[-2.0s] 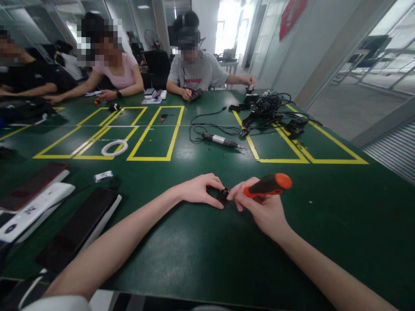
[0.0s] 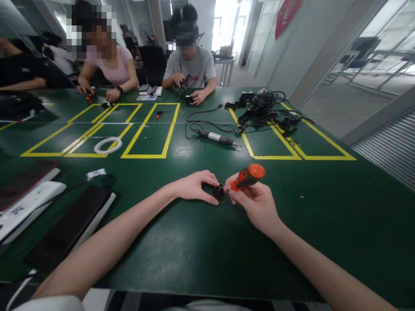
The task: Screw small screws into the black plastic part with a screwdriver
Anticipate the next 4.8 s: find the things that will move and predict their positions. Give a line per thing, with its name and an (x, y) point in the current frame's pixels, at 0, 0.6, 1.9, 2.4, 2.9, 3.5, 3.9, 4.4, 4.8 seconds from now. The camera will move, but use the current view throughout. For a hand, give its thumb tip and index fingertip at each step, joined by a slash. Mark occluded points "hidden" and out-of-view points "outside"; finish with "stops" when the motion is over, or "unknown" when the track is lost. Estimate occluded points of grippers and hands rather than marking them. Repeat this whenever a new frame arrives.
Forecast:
orange and black screwdriver: (244, 179) (247, 168) (250, 177) (249, 176) (247, 169) stops
right hand: (228, 188)/(229, 193) (232, 184)/(227, 184) (229, 186)/(229, 191) (231, 185)/(231, 190) (234, 181)/(230, 186) stops

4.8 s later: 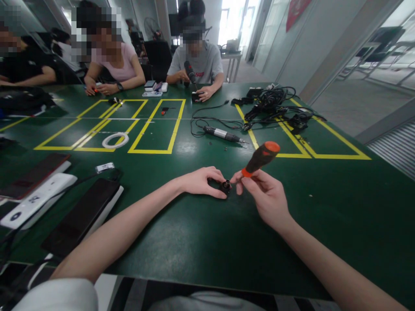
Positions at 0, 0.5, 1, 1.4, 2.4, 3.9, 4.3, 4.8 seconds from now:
orange and black screwdriver: (256, 162) (257, 161) (257, 162) (257, 171) (257, 163) (260, 167) (257, 162) (259, 167)

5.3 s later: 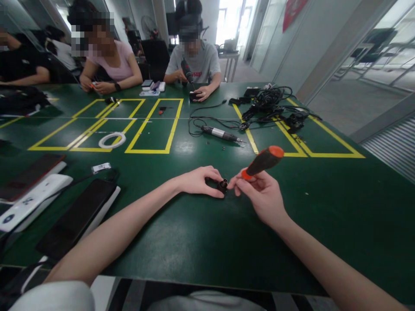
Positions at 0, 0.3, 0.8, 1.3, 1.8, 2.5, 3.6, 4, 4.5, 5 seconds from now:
orange and black screwdriver: (257, 166) (253, 163) (247, 169) (255, 166) (255, 167) (256, 166) (256, 164) (258, 163) (259, 165) (257, 162)

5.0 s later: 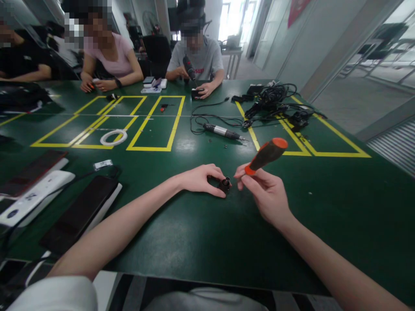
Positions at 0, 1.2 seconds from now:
orange and black screwdriver: (261, 160) (247, 148)
right hand: (237, 177)/(236, 182) (248, 163)/(245, 162)

